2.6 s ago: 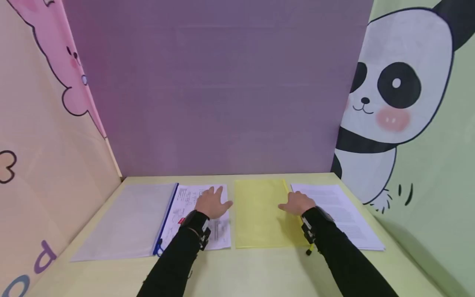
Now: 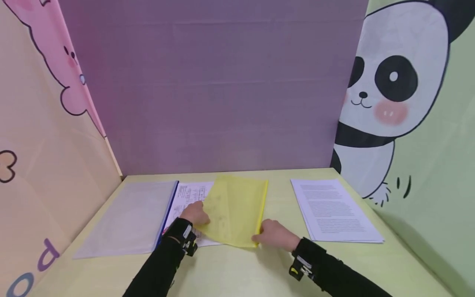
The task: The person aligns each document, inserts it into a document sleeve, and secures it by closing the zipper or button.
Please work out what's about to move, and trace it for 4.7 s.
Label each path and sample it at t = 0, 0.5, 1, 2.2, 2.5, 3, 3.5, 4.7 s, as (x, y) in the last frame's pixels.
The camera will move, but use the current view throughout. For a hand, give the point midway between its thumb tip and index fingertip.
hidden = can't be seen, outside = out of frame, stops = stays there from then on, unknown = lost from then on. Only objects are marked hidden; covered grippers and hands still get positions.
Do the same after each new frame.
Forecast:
left hand: (205, 214) (215, 215) (232, 238) stops
right hand: (257, 239) (251, 258) (237, 263) (230, 267) (236, 265) (237, 264) (243, 258) (253, 248)

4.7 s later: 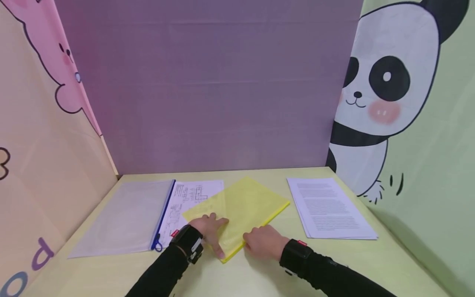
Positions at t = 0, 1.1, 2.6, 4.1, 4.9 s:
right hand: (250, 246) (253, 243) (257, 240) (265, 233) (268, 230)

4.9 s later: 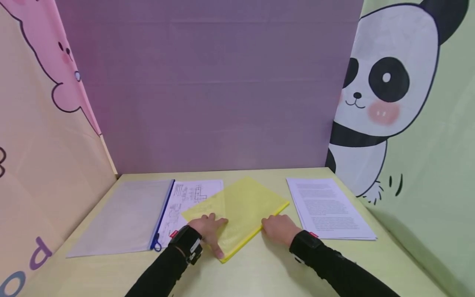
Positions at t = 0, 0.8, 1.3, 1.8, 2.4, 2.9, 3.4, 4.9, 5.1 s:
right hand: (268, 230) (270, 227) (273, 224) (276, 223) (278, 219) (281, 218) (283, 217) (288, 213) (288, 212)

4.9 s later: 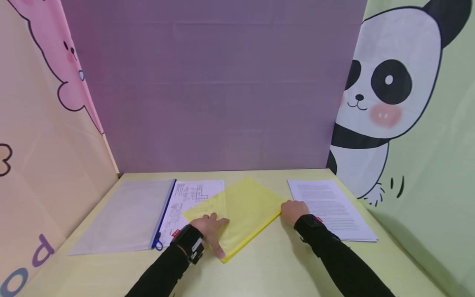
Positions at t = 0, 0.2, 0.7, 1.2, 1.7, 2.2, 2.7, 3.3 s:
right hand: (289, 214) (289, 213) (291, 210) (294, 208) (294, 207) (280, 209) (252, 232) (240, 246)

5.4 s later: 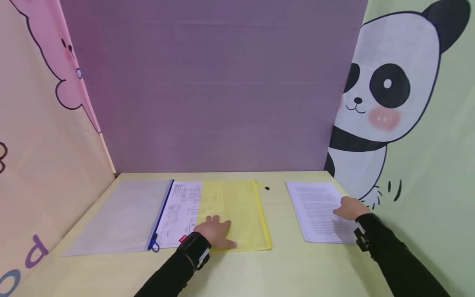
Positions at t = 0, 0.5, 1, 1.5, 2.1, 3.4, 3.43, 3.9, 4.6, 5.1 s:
yellow zipper document sleeve: (232, 214) (230, 213) (230, 213) (230, 214) (230, 214) (229, 215) (228, 215) (220, 216) (210, 216) (210, 215)
white printed text document: (325, 210) (323, 210) (320, 210) (319, 209) (314, 209) (300, 204) (299, 203) (294, 195) (290, 185) (288, 189)
left hand: (235, 234) (234, 234) (234, 234) (233, 234) (233, 235) (231, 234) (230, 234) (215, 235) (232, 233) (231, 241)

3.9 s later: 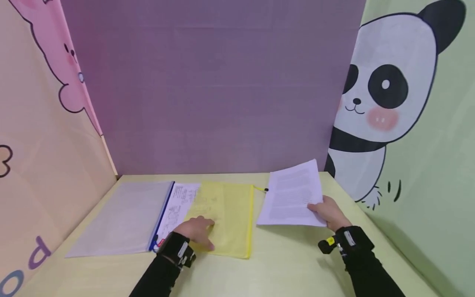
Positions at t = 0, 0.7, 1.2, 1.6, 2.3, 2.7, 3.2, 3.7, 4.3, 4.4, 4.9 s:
yellow zipper document sleeve: (220, 217) (210, 217) stops
white printed text document: (293, 196) (290, 186) (288, 190) (289, 191) (279, 193) (286, 190) (281, 192) (270, 200) (265, 208) stops
left hand: (216, 236) (232, 234) (231, 242) (230, 241) (230, 236) (230, 236) (230, 236) (231, 230) stops
right hand: (311, 203) (306, 198) (305, 200) (304, 200) (295, 202) (301, 200) (295, 202) (286, 206) (281, 210) stops

